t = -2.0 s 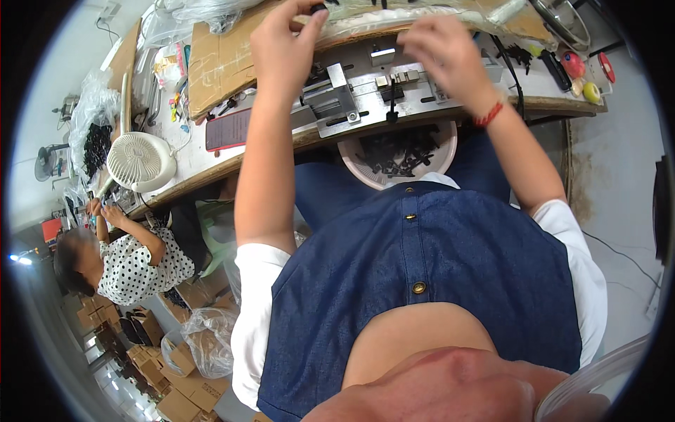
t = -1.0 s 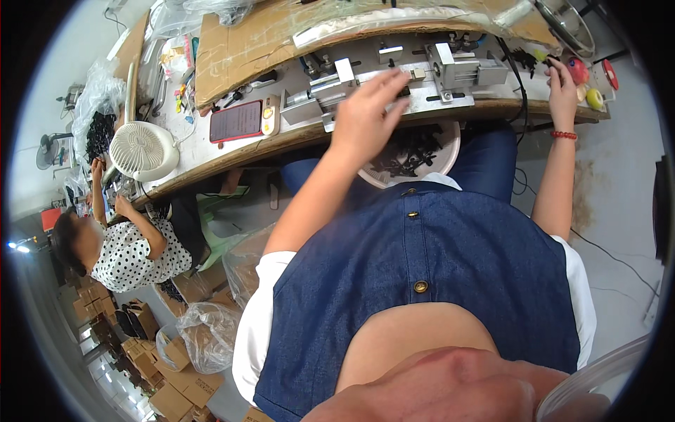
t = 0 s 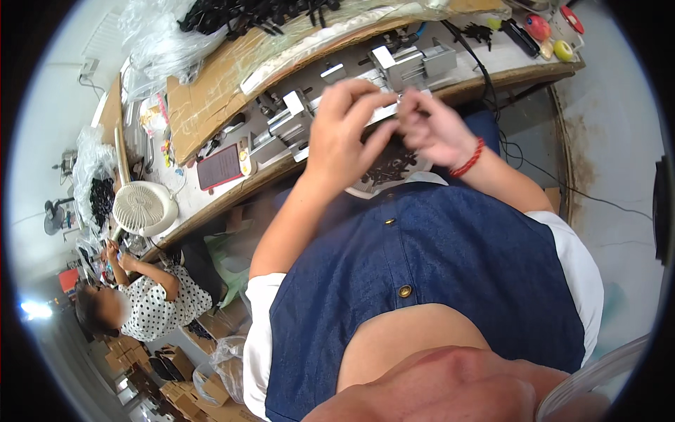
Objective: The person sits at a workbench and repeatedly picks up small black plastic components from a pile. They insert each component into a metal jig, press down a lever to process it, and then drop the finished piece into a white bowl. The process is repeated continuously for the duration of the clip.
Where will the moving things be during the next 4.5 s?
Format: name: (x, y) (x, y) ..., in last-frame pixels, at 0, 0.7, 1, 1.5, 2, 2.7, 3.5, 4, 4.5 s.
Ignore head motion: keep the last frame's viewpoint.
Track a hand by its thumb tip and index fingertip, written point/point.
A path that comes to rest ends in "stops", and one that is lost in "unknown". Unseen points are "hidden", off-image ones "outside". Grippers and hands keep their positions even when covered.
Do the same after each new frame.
black plastic stem component: hidden (324, 7) (295, 31) (249, 42) (292, 63) (347, 97) (350, 112) hidden hidden
black plastic stem component: hidden hidden hidden outside (346, 94) hidden hidden hidden hidden
black plastic stem component: hidden hidden hidden hidden hidden hidden hidden (260, 55) (350, 95)
left hand: (388, 124)/(391, 99) (316, 13)/(319, 7) (294, 35)/(294, 22) (253, 41)/(249, 28) (264, 51)/(258, 34) (359, 121)/(358, 108) (277, 73)/(274, 53) (270, 62)/(265, 49) (367, 121)/(364, 108)
right hand: (411, 91)/(415, 106) (492, 8)/(496, 5) outside outside (367, 116)/(357, 109) outside (373, 120)/(366, 108) (363, 91)/(354, 78) (358, 0)/outside

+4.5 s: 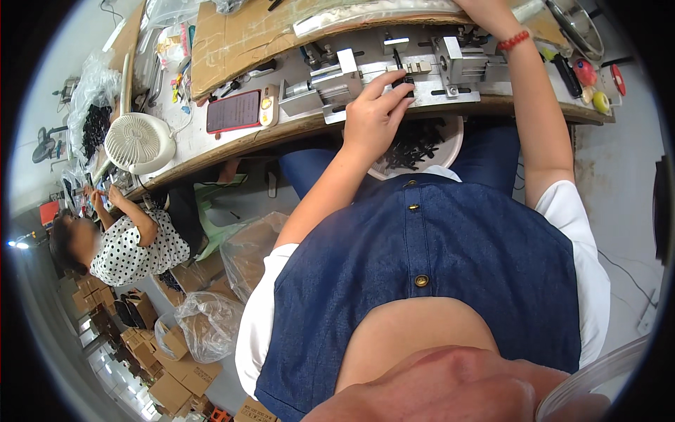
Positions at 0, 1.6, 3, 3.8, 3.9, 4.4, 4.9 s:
black plastic stem component: hidden hidden (403, 74) (400, 113) hidden hidden hidden
black plastic stem component: hidden hidden hidden (440, 32) (421, 71) (396, 70) hidden
left hand: (411, 101)/(412, 88) (411, 103)/(411, 88) (401, 98)/(407, 82) outside outside outside (404, 92)/(404, 78)
right hand: outside outside outside (442, 47)/(430, 29) (424, 85)/(417, 67) (409, 100)/(403, 85) outside

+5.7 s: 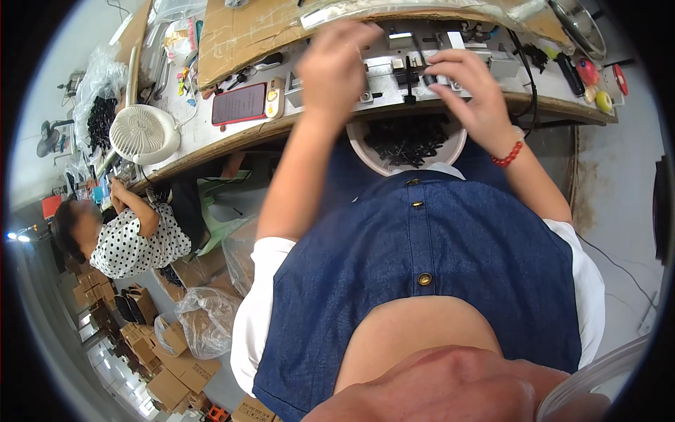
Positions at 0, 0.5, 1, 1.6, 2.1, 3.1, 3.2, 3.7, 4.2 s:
black plastic stem component: (424, 64) (402, 63) hidden hidden hidden hidden hidden hidden hidden
black plastic stem component: hidden hidden outside outside (405, 67) hidden hidden hidden hidden
left hand: (352, 49)/(373, 29) outside outside (344, 16)/(336, 2) (409, 94)/(412, 81) outside outside (406, 95)/(409, 79) (408, 93)/(408, 70)
right hand: (435, 86)/(433, 70) (416, 93)/(412, 83) outside outside outside (411, 92)/(404, 79) (417, 69)/(412, 54) outside (474, 30)/(475, 18)

